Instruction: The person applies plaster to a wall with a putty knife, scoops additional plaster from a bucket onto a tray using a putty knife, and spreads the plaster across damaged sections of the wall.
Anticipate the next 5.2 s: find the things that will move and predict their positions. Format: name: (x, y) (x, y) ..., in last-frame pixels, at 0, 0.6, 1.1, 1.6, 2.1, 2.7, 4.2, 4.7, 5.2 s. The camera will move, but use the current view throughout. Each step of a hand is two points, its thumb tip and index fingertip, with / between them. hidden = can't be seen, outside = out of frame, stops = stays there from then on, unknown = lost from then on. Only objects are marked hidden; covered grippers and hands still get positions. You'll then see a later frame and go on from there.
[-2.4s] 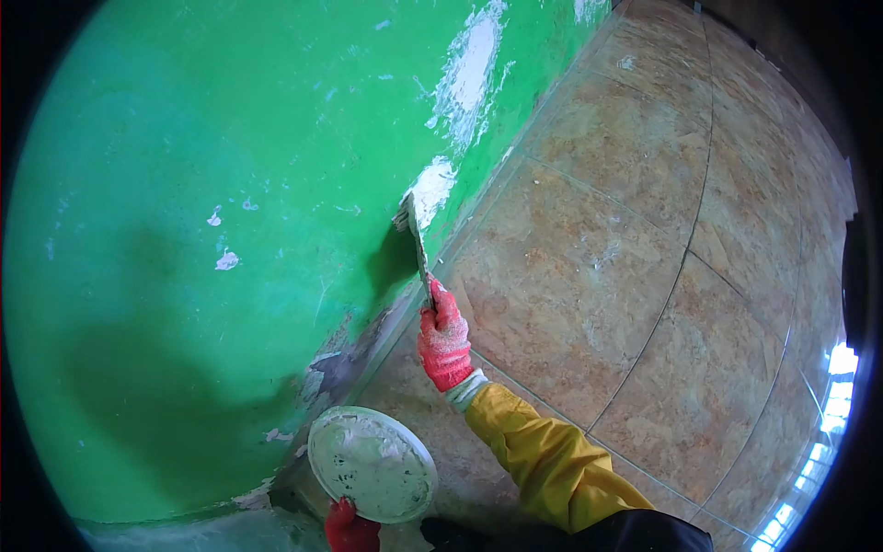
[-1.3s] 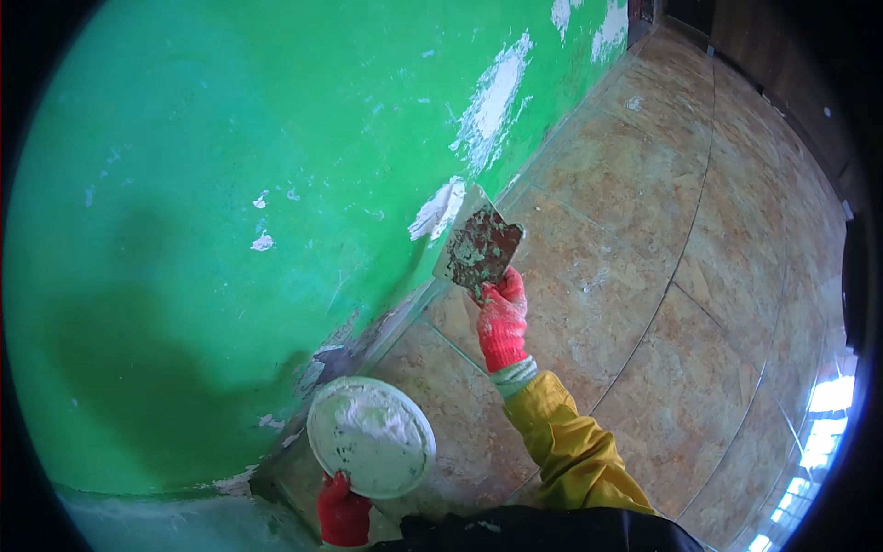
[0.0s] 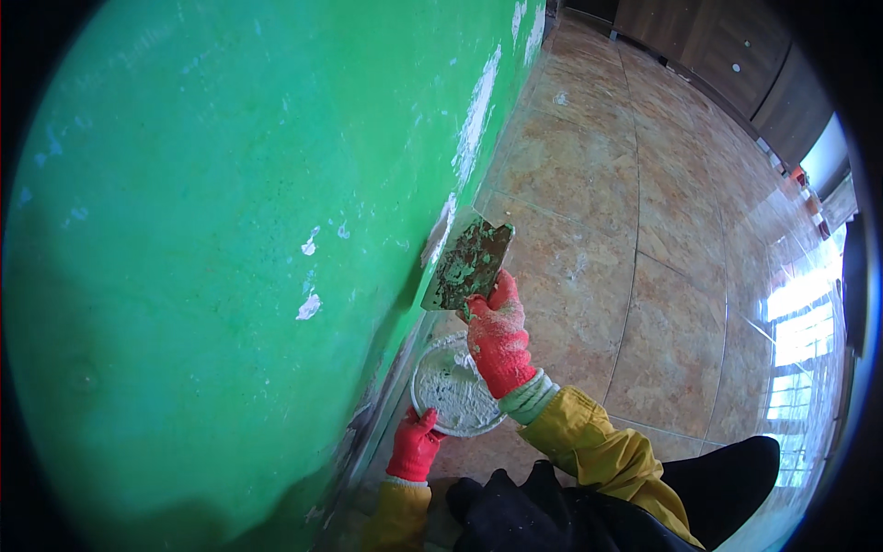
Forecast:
round white plaster tray lid: (459, 388) (445, 391) (469, 388) (461, 399) (476, 413) (478, 414) (457, 443) stops
wide red putty knife: (469, 262) (439, 261) (490, 257) (456, 249) (479, 295) (492, 233) (503, 252) (545, 240) (518, 234)
left hand: (431, 413)/(429, 391) (418, 415)/(417, 394) (439, 417)/(436, 395) (438, 424)/(433, 400) (454, 435)/(450, 414) (456, 443)/(445, 421) (432, 473)/(428, 457) (435, 476)/(430, 458) (429, 472)/(422, 454)
right hand: (472, 299)/(482, 261) (447, 308)/(446, 266) (494, 288)/(496, 255) (449, 287)/(458, 251) (488, 324)/(492, 289) (489, 287)/(492, 250) (496, 310)/(501, 274) (542, 282)/(553, 250) (518, 304)/(522, 268)

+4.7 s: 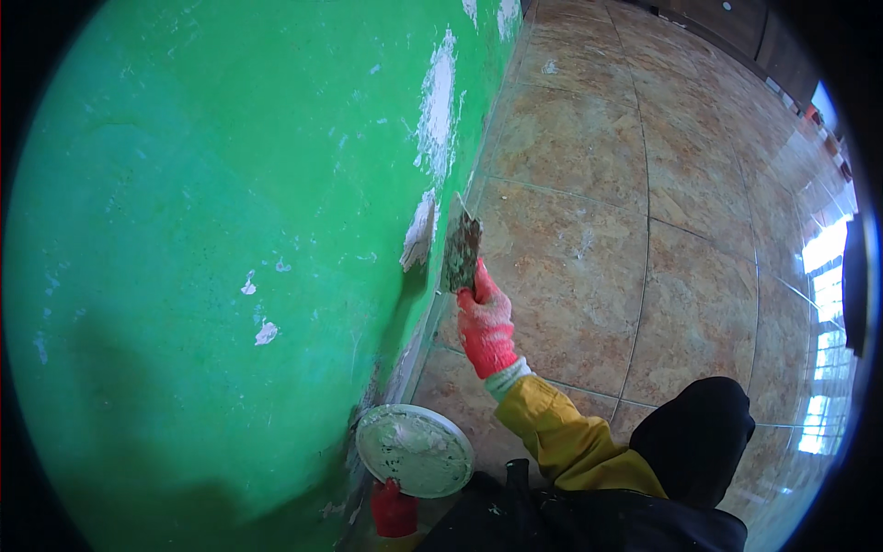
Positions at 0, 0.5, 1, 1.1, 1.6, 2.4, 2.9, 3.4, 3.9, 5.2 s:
round white plaster tray lid: (415, 451) (415, 447) (430, 452) (435, 454) (461, 470) (466, 481) (485, 493) (468, 494) (458, 495) (443, 480)
wide red putty knife: (461, 246) (431, 244) (432, 276) (438, 283) (499, 293) (481, 309) (480, 334) (493, 309) (457, 278) (468, 276)
left hand: (387, 481)/(391, 463) (385, 477)/(388, 459) (406, 484)/(401, 458) (410, 486)/(405, 461) (440, 504)/(432, 480) (446, 518)/(436, 490) (463, 528)/(453, 498) (448, 530)/(437, 500) (434, 529)/(426, 499) (421, 512)/(414, 485)
right hand: (463, 292)/(473, 255) (442, 317)/(440, 280) (446, 347)/(442, 311) (456, 350)/(452, 314) (506, 336)/(510, 299) (487, 357)/(491, 317) (502, 385)/(499, 349) (494, 350)/(502, 308) (442, 349)/(450, 307) (478, 308)/(472, 274)

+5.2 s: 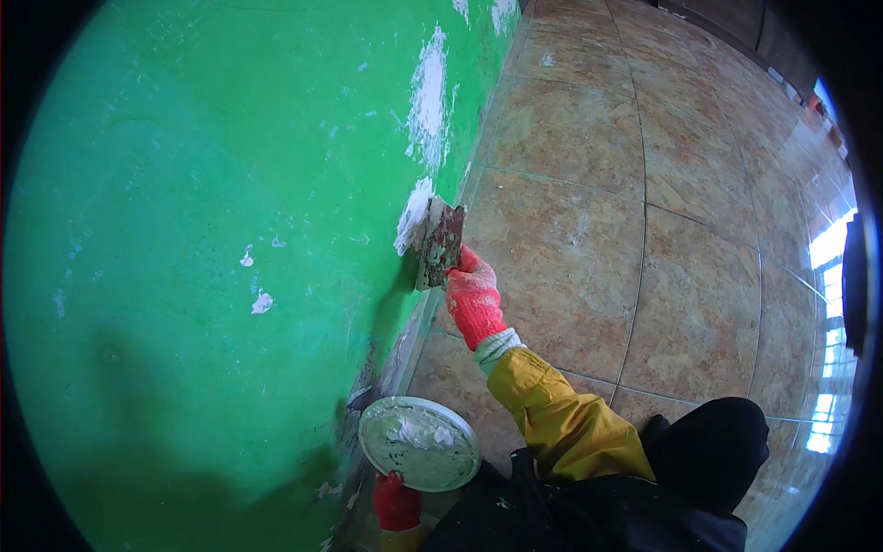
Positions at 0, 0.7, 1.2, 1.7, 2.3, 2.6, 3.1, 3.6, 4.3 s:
round white plaster tray lid: (419, 444) (417, 438) (422, 435) (425, 441) (417, 454) (421, 461) (421, 477) (422, 474) (435, 467)
wide red putty knife: (440, 243) (432, 241) (424, 237) (423, 288) (438, 273) (429, 297) (445, 304) (448, 285) (483, 286)
left hand: (394, 474)/(392, 450) (380, 460)/(388, 448) (377, 455)/(391, 445) (400, 470)/(397, 446) (392, 485)/(391, 460) (394, 493)/(393, 466) (395, 509)/(391, 478) (395, 510)/(392, 481) (407, 501)/(402, 471)
right hand: (450, 273)/(444, 241) (446, 279)/(443, 245) (445, 302)/(440, 269) (449, 340)/(444, 305) (444, 315)/(448, 282) (436, 343)/(438, 306) (456, 340)/(456, 306) (453, 332)/(458, 291) (486, 329)/(491, 290)

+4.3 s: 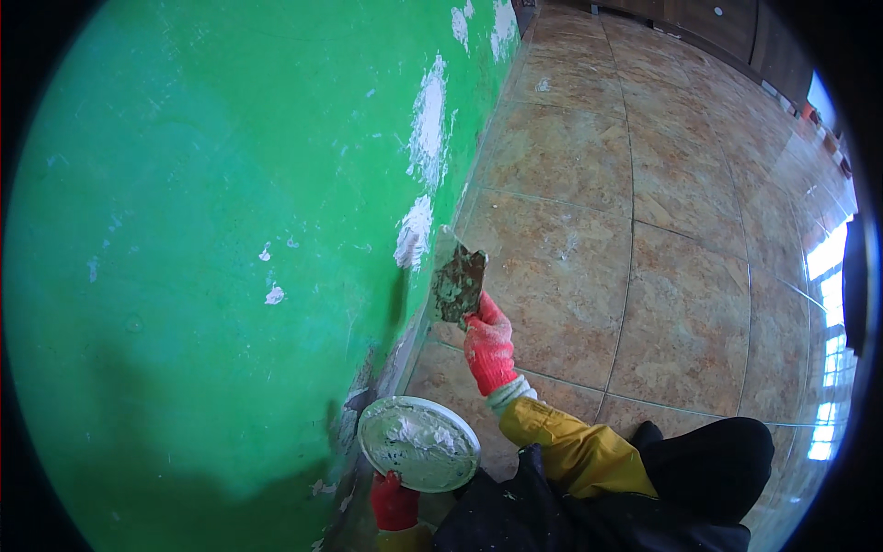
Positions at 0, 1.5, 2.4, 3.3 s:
round white plaster tray lid: (419, 444) (474, 198) (429, 246) (429, 250)
wide red putty knife: (459, 280) (490, 70) (433, 122) (439, 132)
left hand: (392, 474)/(390, 450) (458, 206)/(445, 212) (400, 262)/(399, 252) (397, 260)/(401, 255)
right hand: (462, 316)/(467, 283) (506, 102)/(506, 83) (438, 163)/(434, 137) (450, 173)/(445, 150)

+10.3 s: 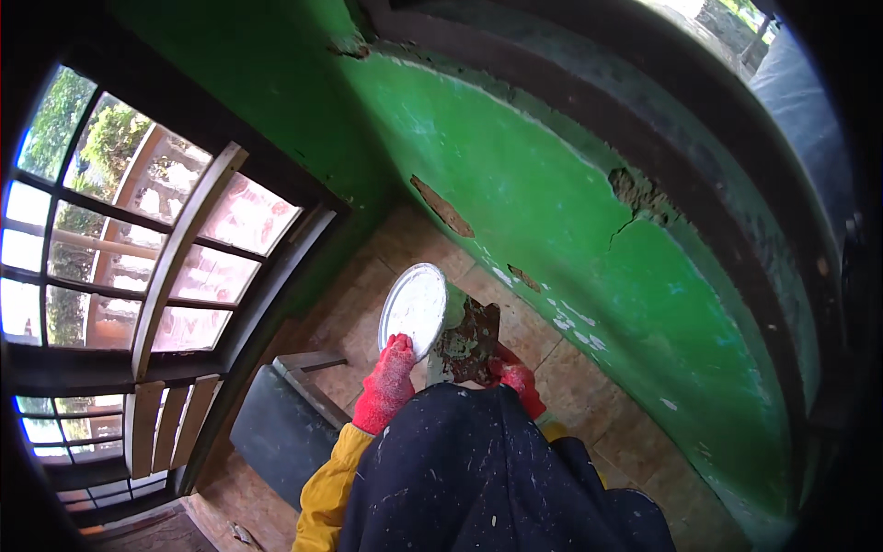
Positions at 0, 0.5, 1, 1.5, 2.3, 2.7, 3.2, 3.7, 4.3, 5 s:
round white plaster tray lid: (413, 313) (459, 327) (469, 347) (477, 358) (475, 349) (468, 345) (468, 339) stops
wide red putty knife: (465, 342) (488, 335) (501, 360) (495, 362) (481, 364) (480, 357) (481, 331) (476, 310) (474, 318) (462, 313)
left hand: (407, 362)/(410, 339) (451, 342)/(452, 338) (463, 361)/(460, 351) (471, 372)/(471, 361) (466, 363)/(468, 353) (460, 356)/(463, 346) (461, 347)/(463, 339) stops
right hand: (490, 360)/(481, 338) (500, 349)/(496, 340) (515, 373)/(516, 359) (509, 371)/(509, 359) (498, 381)/(492, 362) (496, 369)/(492, 357) (494, 344)/(491, 340) (483, 315)/(491, 315) (478, 327)/(484, 330) (467, 319)/(473, 318)

